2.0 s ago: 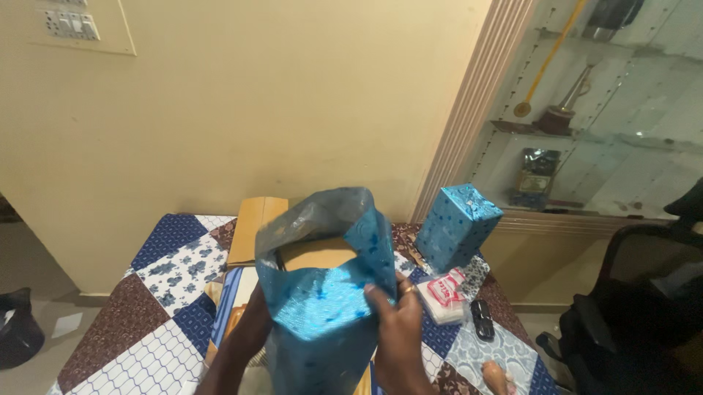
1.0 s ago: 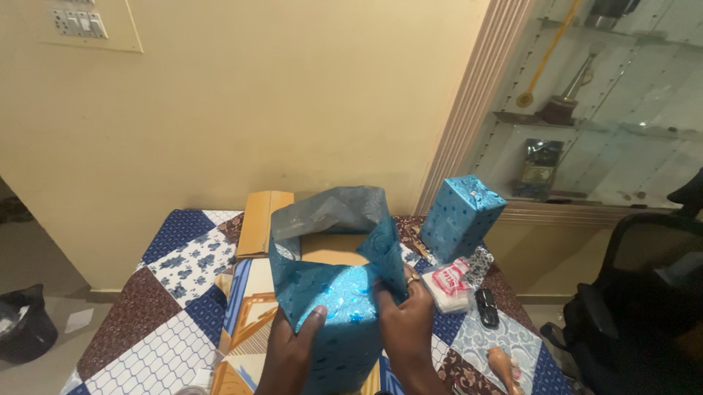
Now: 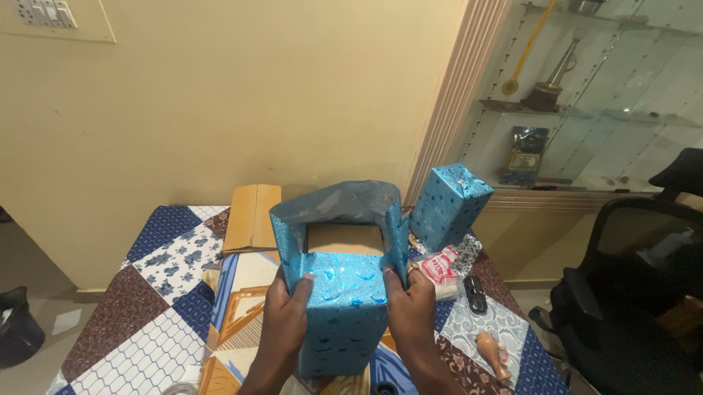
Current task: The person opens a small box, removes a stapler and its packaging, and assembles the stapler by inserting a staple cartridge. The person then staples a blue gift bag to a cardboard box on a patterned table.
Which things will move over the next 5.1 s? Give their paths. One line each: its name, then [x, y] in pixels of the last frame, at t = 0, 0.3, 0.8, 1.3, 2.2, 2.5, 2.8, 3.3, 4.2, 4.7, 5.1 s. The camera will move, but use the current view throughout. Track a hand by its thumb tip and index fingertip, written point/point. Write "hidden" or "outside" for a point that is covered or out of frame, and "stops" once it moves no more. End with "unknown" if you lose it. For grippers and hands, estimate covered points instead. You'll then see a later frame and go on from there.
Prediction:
large box in open blue foil wrap: [341, 285] [344, 284] [342, 285] [338, 269] [338, 279] [336, 278] [349, 278] [340, 268] [339, 271] [343, 270] [344, 268]
pink and silver stapler: hidden hidden hidden hidden outside [468, 369] [405, 307] [329, 277] [328, 300] [334, 299] [334, 297]
left hand: [309, 277]/[312, 269] [309, 277]/[313, 268] [313, 275]/[266, 245] [372, 324]/[367, 286] [365, 342]/[361, 285] [355, 334]/[341, 278] [358, 335]/[352, 286] [304, 322]/[308, 291] [304, 331]/[308, 293] [308, 326]/[311, 296] [310, 329]/[309, 296]
right hand: [387, 268]/[382, 283] [387, 267]/[405, 237] [389, 269]/[387, 290] [431, 285]/[419, 270] outside/[457, 386] [459, 364]/[466, 351] [409, 342]/[416, 308] [331, 295]/[337, 268] [323, 288]/[339, 287] [323, 294]/[342, 296] [323, 296]/[342, 297]

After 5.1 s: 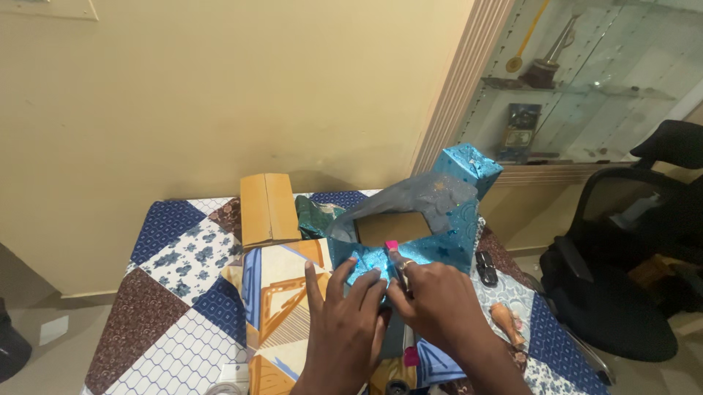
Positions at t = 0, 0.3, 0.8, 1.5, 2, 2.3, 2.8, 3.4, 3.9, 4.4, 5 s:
large box in open blue foil wrap: [398, 252] [404, 251] [406, 250] [406, 265] stops
pink and silver stapler: [401, 283] [405, 282] [413, 282] [348, 358] outside outside outside outside hidden hidden hidden
left hand: [385, 317]/[382, 285] [390, 319]/[387, 282] [391, 319]/[389, 281] [334, 365]/[323, 322] outside outside outside outside outside outside outside
right hand: [391, 283]/[408, 282] [400, 284]/[404, 250] [406, 284]/[410, 255] [381, 359]/[338, 347] outside outside outside outside outside outside outside

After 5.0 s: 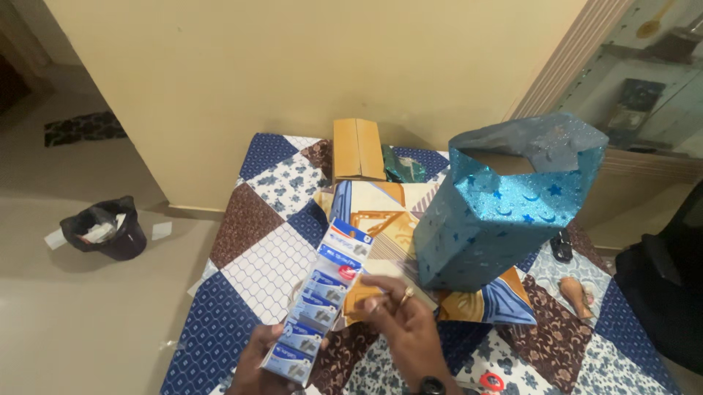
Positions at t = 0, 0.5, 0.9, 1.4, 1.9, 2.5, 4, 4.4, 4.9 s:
pink and silver stapler: hidden hidden [346, 346] [375, 295] [373, 337] [351, 273] [339, 270] [338, 282] [349, 275]
long plastic pack of staple boxes: [319, 302] [354, 281] [361, 242] [377, 214] [384, 229] [375, 242] [346, 220] [342, 232] [355, 229]
small blue staple box: [289, 363] [307, 333] [348, 297] [414, 278] [421, 311] hidden hidden hidden hidden
left hand: [281, 326]/[319, 324] [306, 293]/[348, 288] [330, 263]/[363, 262] [377, 254]/[400, 238] [402, 300]/[408, 268] [385, 267]/[379, 271] [356, 238]/[362, 248] [363, 253]/[364, 254] [377, 264]/[379, 265]
right hand: [372, 307]/[365, 287] [404, 244]/[412, 211] [431, 263]/[437, 238] [417, 290]/[434, 275] [425, 318]/[441, 317] [423, 298]/[430, 262] [406, 305]/[407, 284] [408, 311]/[410, 290] [416, 314]/[409, 296]

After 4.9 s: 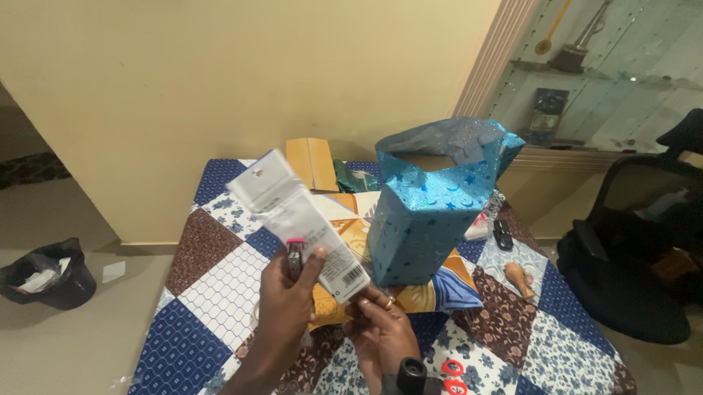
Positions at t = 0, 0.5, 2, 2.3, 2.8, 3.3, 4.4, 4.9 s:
pink and silver stapler: [295, 269] [289, 268] [245, 298] [241, 302] [224, 300] [243, 312] [237, 309] [240, 293]
long plastic pack of staple boxes: [300, 228] [297, 230] [254, 268] [252, 270] [250, 264] [254, 276] [239, 270] [239, 262]
left hand: [319, 255]/[323, 258] [311, 255]/[315, 252] [266, 285]/[272, 289] [261, 283]/[266, 290] [249, 287]/[266, 287] [257, 288]/[268, 292] [260, 285]/[259, 279] [259, 272]/[265, 263]
right hand: [365, 301]/[358, 287] [340, 296]/[337, 286] [297, 311]/[292, 306] [299, 315]/[296, 311] [301, 328]/[298, 316] [302, 323]/[300, 317] [284, 322]/[282, 321] [283, 307]/[283, 302]

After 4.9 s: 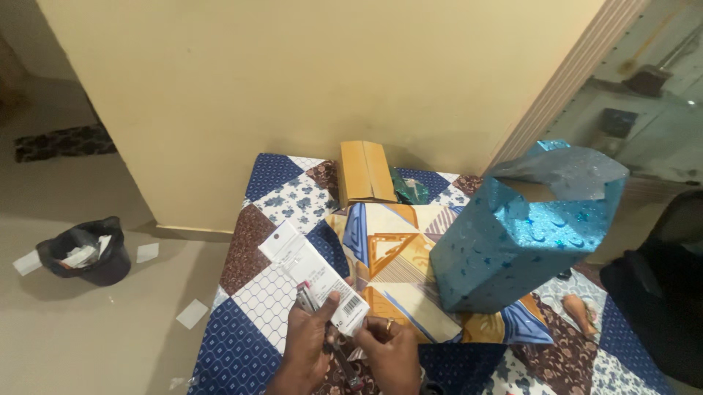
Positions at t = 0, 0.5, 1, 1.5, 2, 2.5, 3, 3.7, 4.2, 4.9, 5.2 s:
pink and silver stapler: [316, 313] [324, 305] [322, 300] [289, 347] [353, 334] [473, 348] [505, 338] [581, 309] [593, 298] [640, 302] [634, 308]
long plastic pack of staple boxes: [313, 278] [314, 264] [291, 244] [303, 332] [301, 341] stops
small blue staple box: hidden hidden [402, 300] [410, 327] [453, 362] [529, 355] [546, 340] [626, 319] [623, 300] [633, 292] [633, 308]
left hand: [339, 293]/[340, 282] [341, 278]/[342, 261] [323, 259]/[327, 251] [316, 342]/[314, 347] [369, 340]/[370, 323] [525, 372]/[514, 336] [544, 354]/[527, 327] [625, 333]/[607, 299] [636, 313]/[622, 285] [657, 307]/[636, 275] [672, 320]/[643, 297]
right hand: [356, 330]/[353, 324] [371, 312]/[369, 307] [408, 318]/[402, 307] [428, 340]/[420, 330] [461, 379]/[470, 353] outside outside outside/[687, 307] [656, 307]/[637, 293] [647, 299]/[633, 293] [632, 305]/[618, 303]

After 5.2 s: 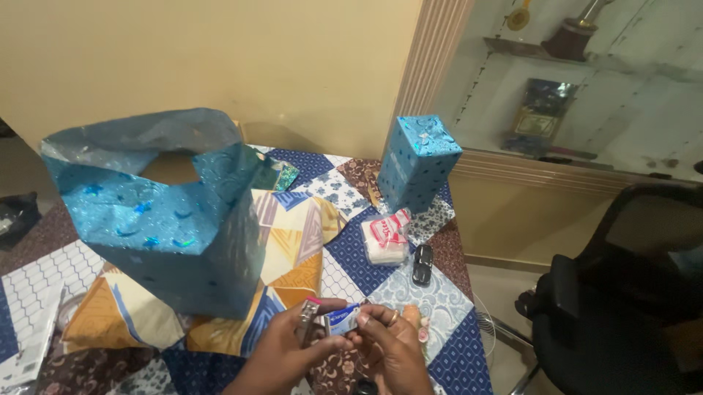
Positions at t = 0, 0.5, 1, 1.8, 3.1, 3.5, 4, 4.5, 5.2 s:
pink and silver stapler: [306, 320] [290, 331] [274, 321] [263, 304] [286, 336] [288, 330] [281, 332] [289, 328] [288, 331]
small blue staple box: [343, 319] [344, 328] [327, 328] [311, 294] [332, 327] [327, 331] [326, 323] [330, 316] [322, 314]
left hand: [342, 338]/[344, 307] [323, 332]/[335, 316] [303, 320]/[313, 313] [288, 289]/[301, 281] [307, 342]/[317, 322] [319, 330]/[320, 329] [315, 319]/[318, 320] [320, 316]/[319, 309] [316, 313]/[322, 315]
right hand: [363, 316]/[359, 311] [352, 331]/[347, 313] [333, 333]/[329, 310] [343, 307]/[338, 295] [349, 333]/[345, 313] [334, 340]/[338, 319] [349, 331]/[348, 320] [343, 324]/[347, 318] [335, 322]/[339, 317]

